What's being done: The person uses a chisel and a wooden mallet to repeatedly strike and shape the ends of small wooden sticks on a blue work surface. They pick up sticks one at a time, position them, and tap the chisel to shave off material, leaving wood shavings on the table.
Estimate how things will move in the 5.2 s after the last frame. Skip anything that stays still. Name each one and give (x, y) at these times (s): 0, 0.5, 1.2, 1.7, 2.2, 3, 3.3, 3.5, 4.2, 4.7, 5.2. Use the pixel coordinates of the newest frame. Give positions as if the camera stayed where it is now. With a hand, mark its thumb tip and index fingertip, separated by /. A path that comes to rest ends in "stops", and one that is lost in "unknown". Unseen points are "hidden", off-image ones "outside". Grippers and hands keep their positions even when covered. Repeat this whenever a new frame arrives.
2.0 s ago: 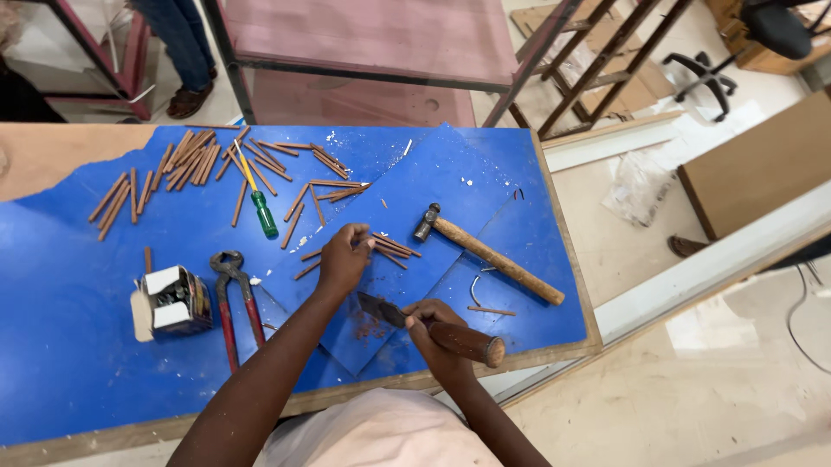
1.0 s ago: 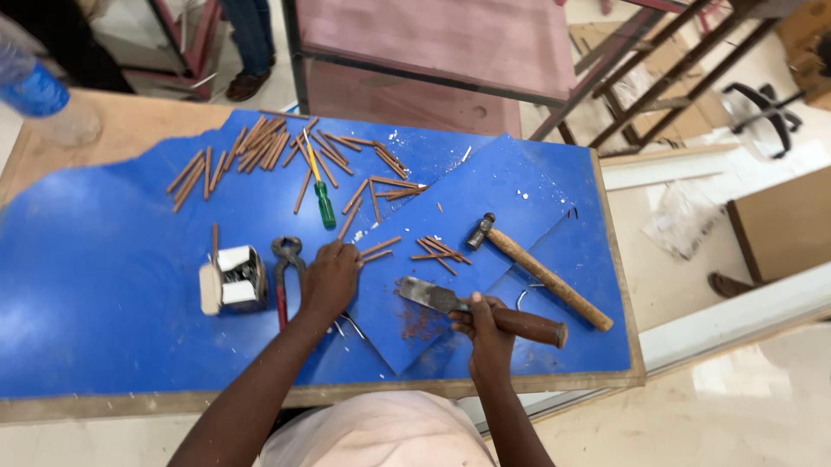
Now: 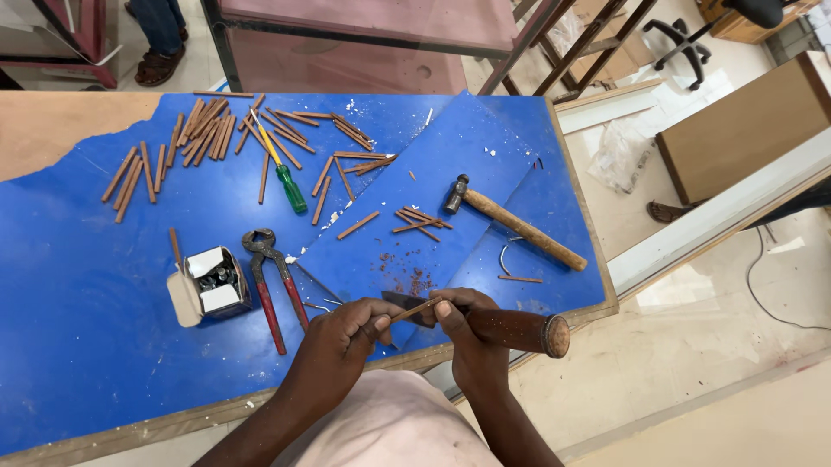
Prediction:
chisel with brown wooden handle: (473, 322) (471, 320) (465, 313) (471, 305) (468, 284) (477, 265) (464, 265) (462, 264) (463, 263) (456, 258) (456, 257)
small brown wooden stick: (412, 311) (415, 308) (284, 248) stops
small brown wooden stick: (358, 226) (358, 226) (358, 226) (368, 249) (413, 265) (403, 286) (402, 279) (399, 283) (402, 278) stops
left hand: (387, 314)/(399, 314) (395, 325)/(396, 315) (348, 241)/(341, 228) (348, 247)/(348, 246) (406, 266)/(403, 257) (406, 273)/(401, 266) (395, 276)/(399, 266) (384, 282)/(388, 269) (393, 282)/(395, 274) (386, 278)/(390, 273) (380, 278)/(382, 274)
right hand: (443, 306)/(440, 298) (441, 304)/(439, 299) (438, 300)/(444, 287) (453, 294)/(460, 281) (453, 273)/(465, 260) (458, 243)/(468, 258) (445, 245)/(455, 259) (438, 248)/(450, 260) (442, 246)/(454, 259) (434, 241)/(445, 253) (431, 243)/(444, 254)

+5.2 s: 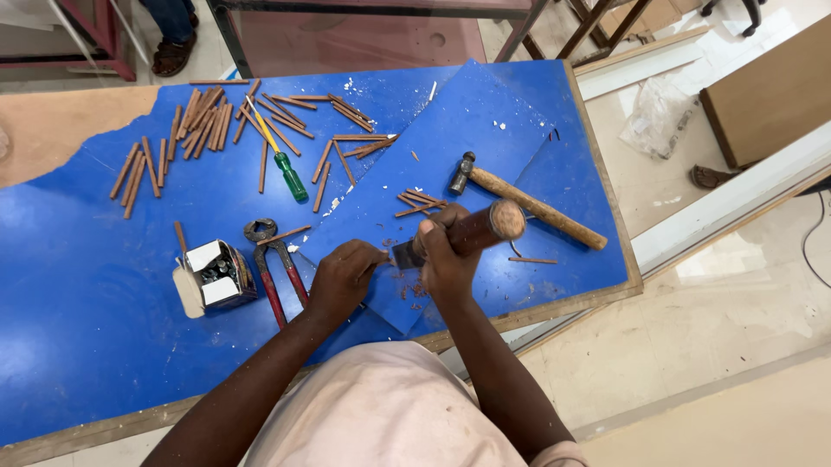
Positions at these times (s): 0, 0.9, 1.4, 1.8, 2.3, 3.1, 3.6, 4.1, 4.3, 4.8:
chisel with brown wooden handle: (452, 239) (455, 240) (438, 241) (447, 238) (451, 234) (437, 239) (434, 242) (442, 240) (441, 238) (435, 243)
right hand: (425, 225)/(440, 236) (423, 226)/(438, 237) (404, 233)/(419, 239) (420, 224)/(435, 237) (420, 223)/(435, 233) (409, 224)/(425, 233) (407, 232)/(422, 241) (410, 232)/(425, 242) (416, 227)/(427, 235) (406, 231)/(419, 241)

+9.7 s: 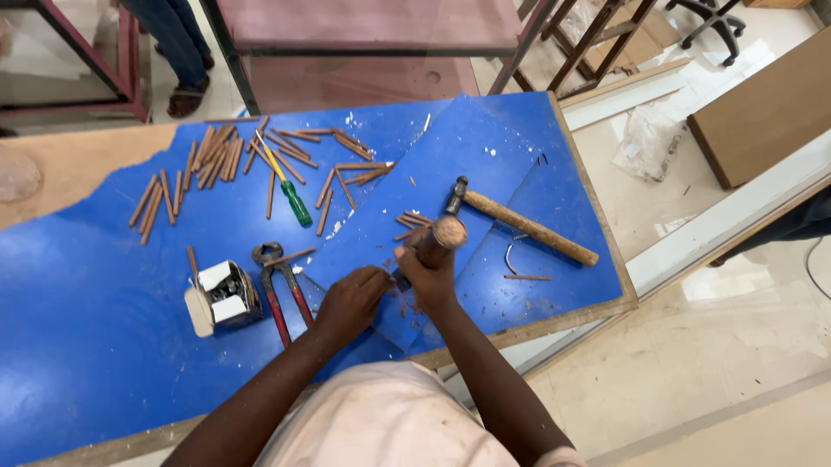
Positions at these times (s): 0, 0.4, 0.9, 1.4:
left hand: (381, 293)/(390, 283) (381, 294)/(388, 285) (386, 278)/(387, 269) (387, 277)/(383, 272)
right hand: (399, 254)/(414, 260) (393, 258)/(406, 258) (411, 241)/(422, 247) (410, 235)/(421, 244)

